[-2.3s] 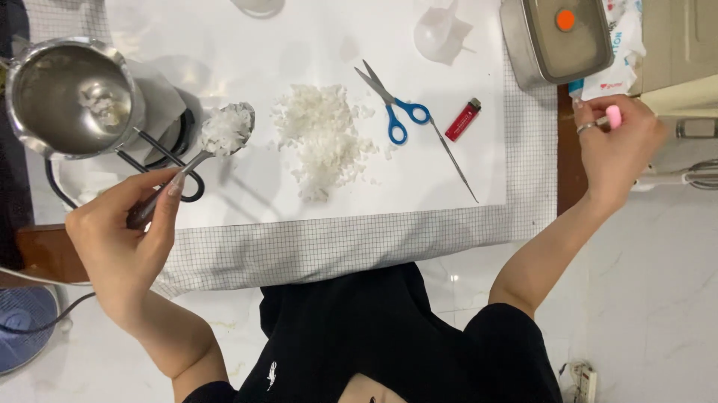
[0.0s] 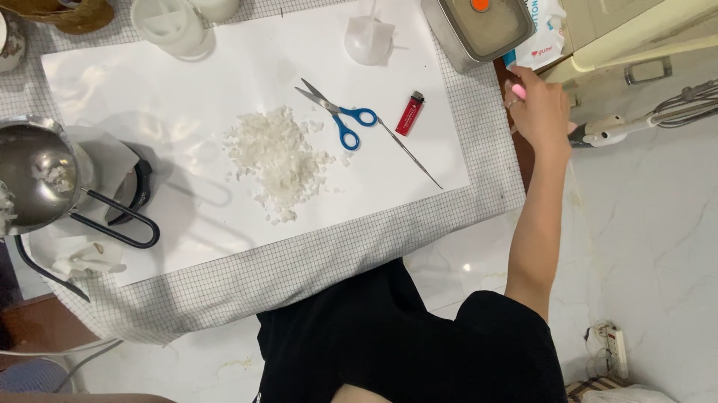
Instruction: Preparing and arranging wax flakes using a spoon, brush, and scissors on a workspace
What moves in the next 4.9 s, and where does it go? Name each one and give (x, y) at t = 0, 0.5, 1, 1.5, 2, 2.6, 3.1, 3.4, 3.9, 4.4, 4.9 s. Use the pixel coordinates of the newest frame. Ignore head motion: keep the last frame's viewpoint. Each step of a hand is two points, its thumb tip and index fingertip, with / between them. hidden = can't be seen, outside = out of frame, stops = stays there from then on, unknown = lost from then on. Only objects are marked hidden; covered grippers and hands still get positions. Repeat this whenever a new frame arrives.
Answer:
metal spoon: hidden outside outside outside outside outside outside outside (214, 244) (200, 210) (235, 176)
pink-handled brush: (518, 91) (452, 109) outside outside (10, 193) outside (22, 168) (17, 173) (249, 75) (300, 100) (260, 141)
right hand: (526, 98)/(513, 68) (449, 79)/(434, 86) outside outside (11, 195)/(14, 193) (6, 203)/outside (39, 167)/(10, 172) (58, 167)/(11, 178) (245, 74)/(243, 77) (302, 103)/(302, 107) (256, 142)/(253, 143)

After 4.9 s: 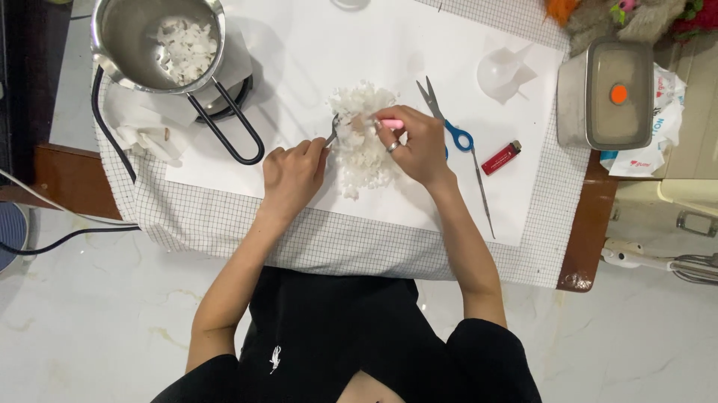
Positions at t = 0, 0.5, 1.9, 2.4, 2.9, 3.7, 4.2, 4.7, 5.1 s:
metal spoon: (330, 139) (326, 140) (317, 146) (333, 149) (263, 126) (99, 85) (112, 78) (109, 127) (201, 193)
pink-handled brush: (381, 123) (371, 120) (369, 133) (432, 120) (425, 129) (421, 129) (315, 121) (305, 87) (284, 83)
pile of white wax flakes: (365, 140) (356, 145) (348, 147) (357, 148) stops
left hand: (323, 154)/(323, 147) (320, 152)/(317, 149) (313, 154)/(312, 151) (327, 159)/(328, 150) (256, 151)/(253, 133) (82, 95)/(93, 105) (104, 81)/(102, 85) (105, 151)/(95, 147) (198, 210)/(190, 206)
right hand: (377, 122)/(374, 121) (365, 122)/(365, 119) (364, 134)/(361, 130) (444, 115)/(433, 113) (428, 123)/(423, 123) (430, 130)/(421, 124) (316, 126)/(310, 115) (304, 81)/(309, 85) (286, 87)/(281, 79)

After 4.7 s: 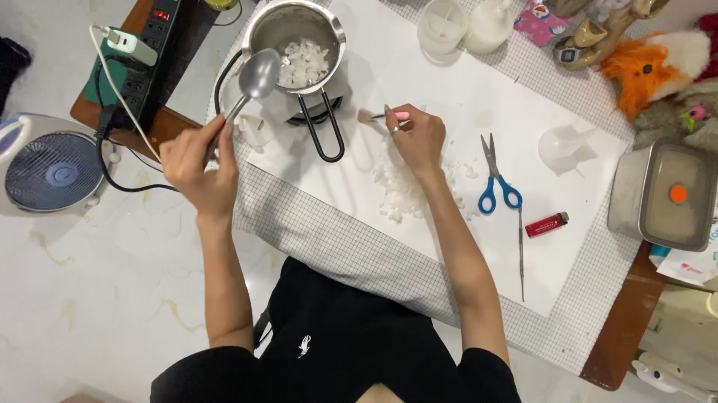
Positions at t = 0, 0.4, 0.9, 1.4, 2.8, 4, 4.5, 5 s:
metal spoon: (240, 104) (276, 177) (298, 178) (321, 170) (334, 169) stops
pink-handled brush: (386, 115) (370, 108) (362, 151) (481, 103) (484, 167) (524, 207) (516, 213) (466, 216)
left hand: (230, 121)/(225, 116) (268, 191)/(264, 185) (290, 188)/(289, 185) (306, 183)/(309, 178) (323, 180)/(324, 177) stops
right hand: (387, 110)/(389, 115) (371, 111)/(369, 104) (357, 155)/(351, 151) (483, 110)/(480, 103) (485, 163)/(481, 164) (529, 197)/(523, 205) (520, 208)/(515, 212) (459, 209)/(460, 213)

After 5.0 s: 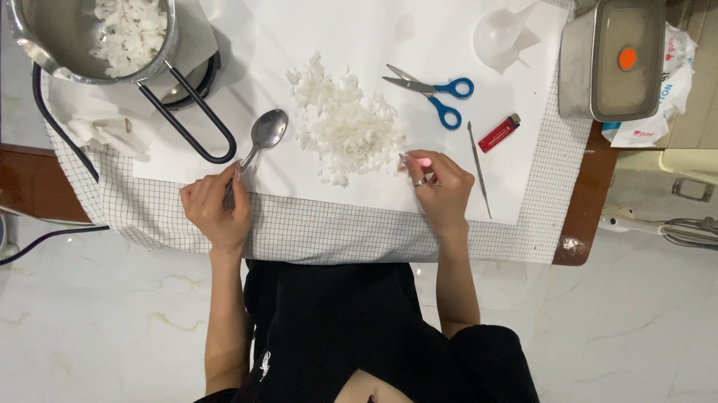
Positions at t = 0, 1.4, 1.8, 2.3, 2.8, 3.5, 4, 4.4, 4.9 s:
metal spoon: (250, 156) (246, 160) (243, 162) (287, 158) (295, 157) (306, 171) (197, 133) (16, 77) (44, 72)
pink-handled brush: (415, 161) (346, 197) (433, 148) (374, 149) (398, 121) (428, 142) stops
pile of white wax flakes: (348, 123) (348, 123) (348, 123) (338, 121) (330, 124) stops
left hand: (236, 170)/(239, 167) (233, 175)/(234, 171) (231, 176)/(231, 172) (280, 170)/(279, 164) (289, 167)/(285, 162) (296, 184)/(298, 178) (176, 151)/(179, 142) outside/(12, 93) (11, 80)/(44, 86)
right hand: (405, 155)/(407, 159) (345, 199)/(341, 196) (435, 145)/(434, 144) (372, 151)/(370, 144) (398, 125)/(397, 117) (444, 143)/(435, 139) stops

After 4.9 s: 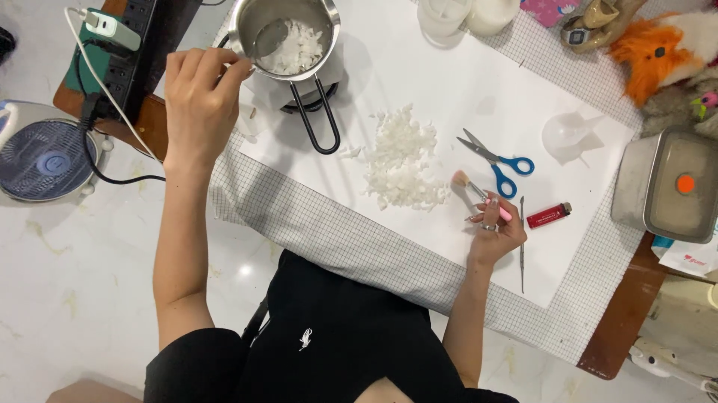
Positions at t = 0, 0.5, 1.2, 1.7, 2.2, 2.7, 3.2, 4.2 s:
metal spoon: (248, 56) (239, 50) (280, 193) (254, 165) (253, 151) (250, 155) (238, 158) (319, 172)
pink-handled brush: (484, 196) (453, 188) (370, 134) (347, 124) (319, 132) (348, 140) (311, 143) (471, 149)
left hand: (228, 55)/(244, 64) (218, 62)/(215, 69) (242, 219)/(242, 211) (235, 182)/(237, 175) (238, 165)/(240, 160) (231, 172)/(234, 166) (216, 180)/(221, 175) (304, 183)/(308, 179)
right hand: (497, 198)/(490, 196) (460, 192)/(457, 186) (369, 135)/(368, 132) (348, 127)/(342, 123) (323, 136)/(315, 131) (350, 145)/(344, 139) (313, 147)/(309, 142) (468, 143)/(470, 149)

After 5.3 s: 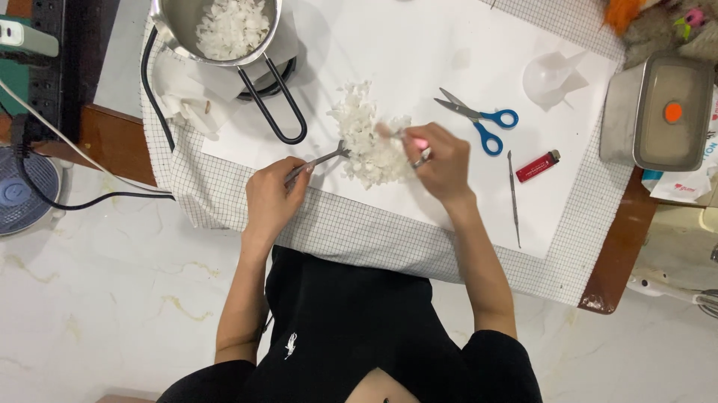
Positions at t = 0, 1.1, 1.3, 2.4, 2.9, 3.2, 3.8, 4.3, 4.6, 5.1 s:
metal spoon: (325, 158) (359, 166) (356, 164) (144, 42) (267, 95) (353, 170) (265, 170) (300, 169) (286, 180) (336, 163)
pink-handled brush: (405, 137) (468, 150) (468, 151) (470, 149) (397, 77) (387, 124) (352, 128) (400, 143) (467, 150) (397, 158)
left hand: (309, 169)/(307, 167) (331, 174)/(333, 181) (324, 171)/(327, 182) (135, 52)/(127, 74) (241, 122)/(242, 122) (326, 190)/(323, 186) (246, 191)/(246, 189) (282, 183)/(283, 182) (266, 194)/(266, 195) (320, 175)/(317, 176)
right hand: (403, 134)/(402, 136) (488, 141)/(473, 149) (488, 142)/(473, 149) (489, 141)/(475, 151) (400, 82)/(395, 71) (384, 127)/(381, 123) (351, 125)/(351, 126) (402, 141)/(399, 141) (462, 135)/(468, 149) (386, 155)/(386, 155)

